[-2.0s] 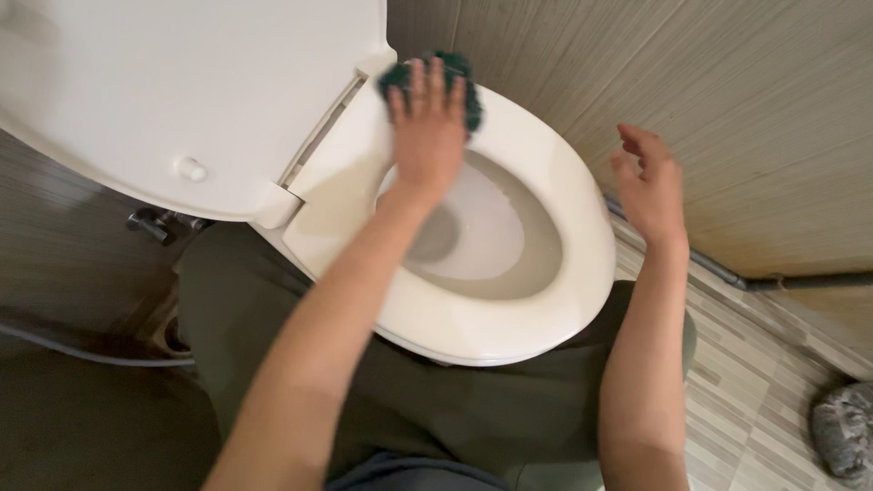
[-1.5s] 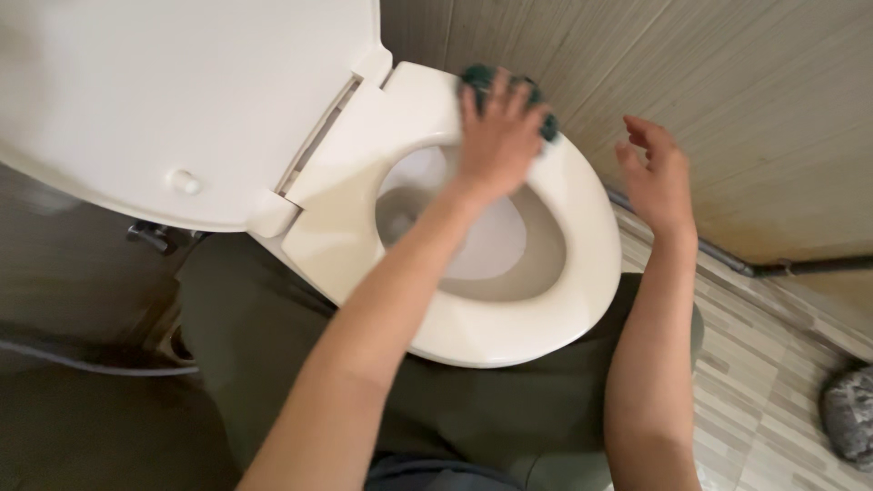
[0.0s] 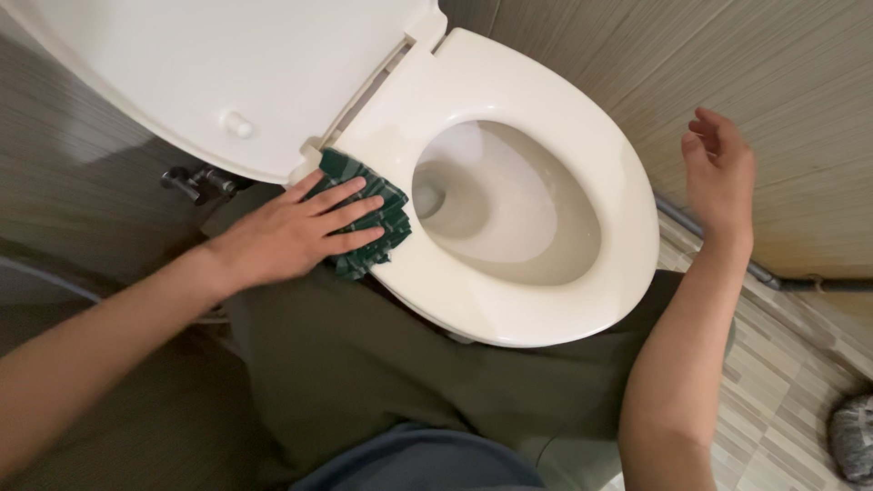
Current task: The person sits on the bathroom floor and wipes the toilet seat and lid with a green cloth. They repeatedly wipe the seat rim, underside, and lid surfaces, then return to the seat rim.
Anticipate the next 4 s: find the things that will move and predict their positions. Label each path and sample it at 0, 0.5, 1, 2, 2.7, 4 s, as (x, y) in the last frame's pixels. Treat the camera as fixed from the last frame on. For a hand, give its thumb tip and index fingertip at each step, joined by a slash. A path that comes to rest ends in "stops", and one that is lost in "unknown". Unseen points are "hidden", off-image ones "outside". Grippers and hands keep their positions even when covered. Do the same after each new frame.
green checked cloth: (362, 213) (513, 316) (435, 237) (554, 95) (467, 90) (639, 260)
left hand: (322, 242)/(379, 228) (492, 356)/(539, 340) (442, 276)/(452, 252) (573, 128)/(592, 90) (476, 125)/(502, 83) (638, 310)/(671, 291)
right hand: (690, 135)/(699, 112) (685, 138)/(691, 113) (676, 138)/(681, 113) (675, 141)/(684, 115) (685, 140)/(693, 115) (687, 142)/(697, 114)

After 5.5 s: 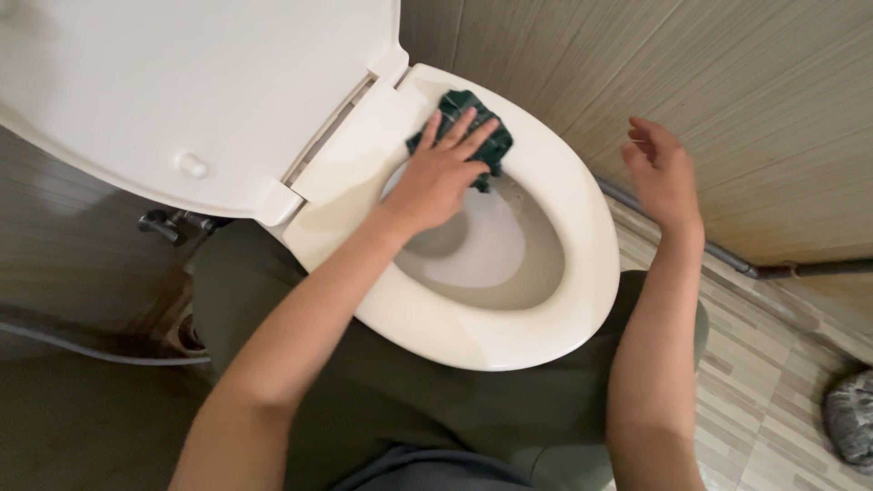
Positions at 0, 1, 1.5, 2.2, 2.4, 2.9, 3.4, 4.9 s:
green checked cloth: (462, 136) (407, 299) (355, 145) (546, 150) (435, 92) (397, 86) (571, 162) (549, 309)
left hand: (461, 183)/(477, 178) (422, 333)/(421, 308) (400, 177)/(392, 124) (574, 185)/(583, 146) (465, 115)/(462, 76) (434, 102)/(420, 62) (607, 198)/(608, 164) (553, 349)/(596, 323)

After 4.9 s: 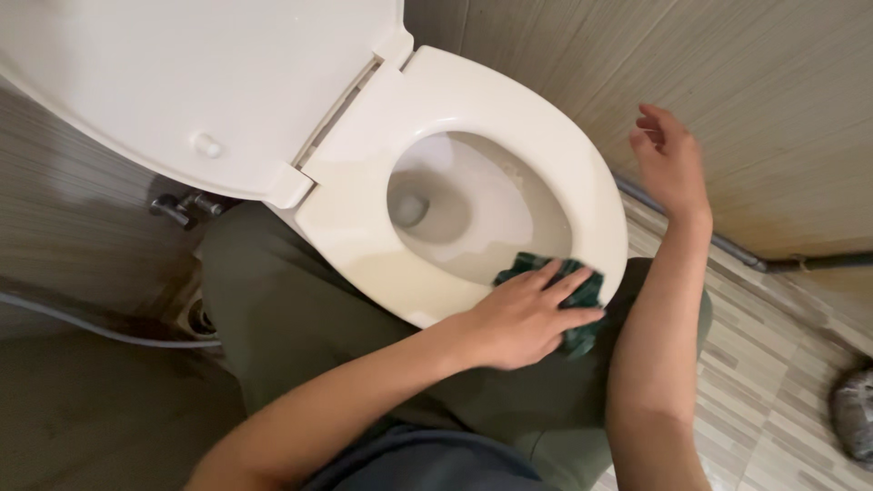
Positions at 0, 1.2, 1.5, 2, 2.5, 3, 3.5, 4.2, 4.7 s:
green checked cloth: (552, 297) (379, 159) (342, 180) (526, 119) (449, 107) (614, 211) (536, 109) (350, 201) (420, 85)
left hand: (556, 337)/(600, 312) (411, 202)/(420, 164) (382, 207)/(380, 160) (552, 154)/(563, 104) (473, 131)/(479, 85) (637, 258)/(641, 230) (563, 137)/(571, 96) (384, 227)/(382, 183) (459, 110)/(455, 61)
right hand: (636, 131)/(644, 105) (619, 138)/(625, 111) (604, 139)/(607, 110) (586, 147)/(590, 117) (595, 143)/(599, 113) (668, 122)/(674, 95) (658, 130)/(664, 102) (628, 133)/(632, 105) (627, 134)/(631, 105)

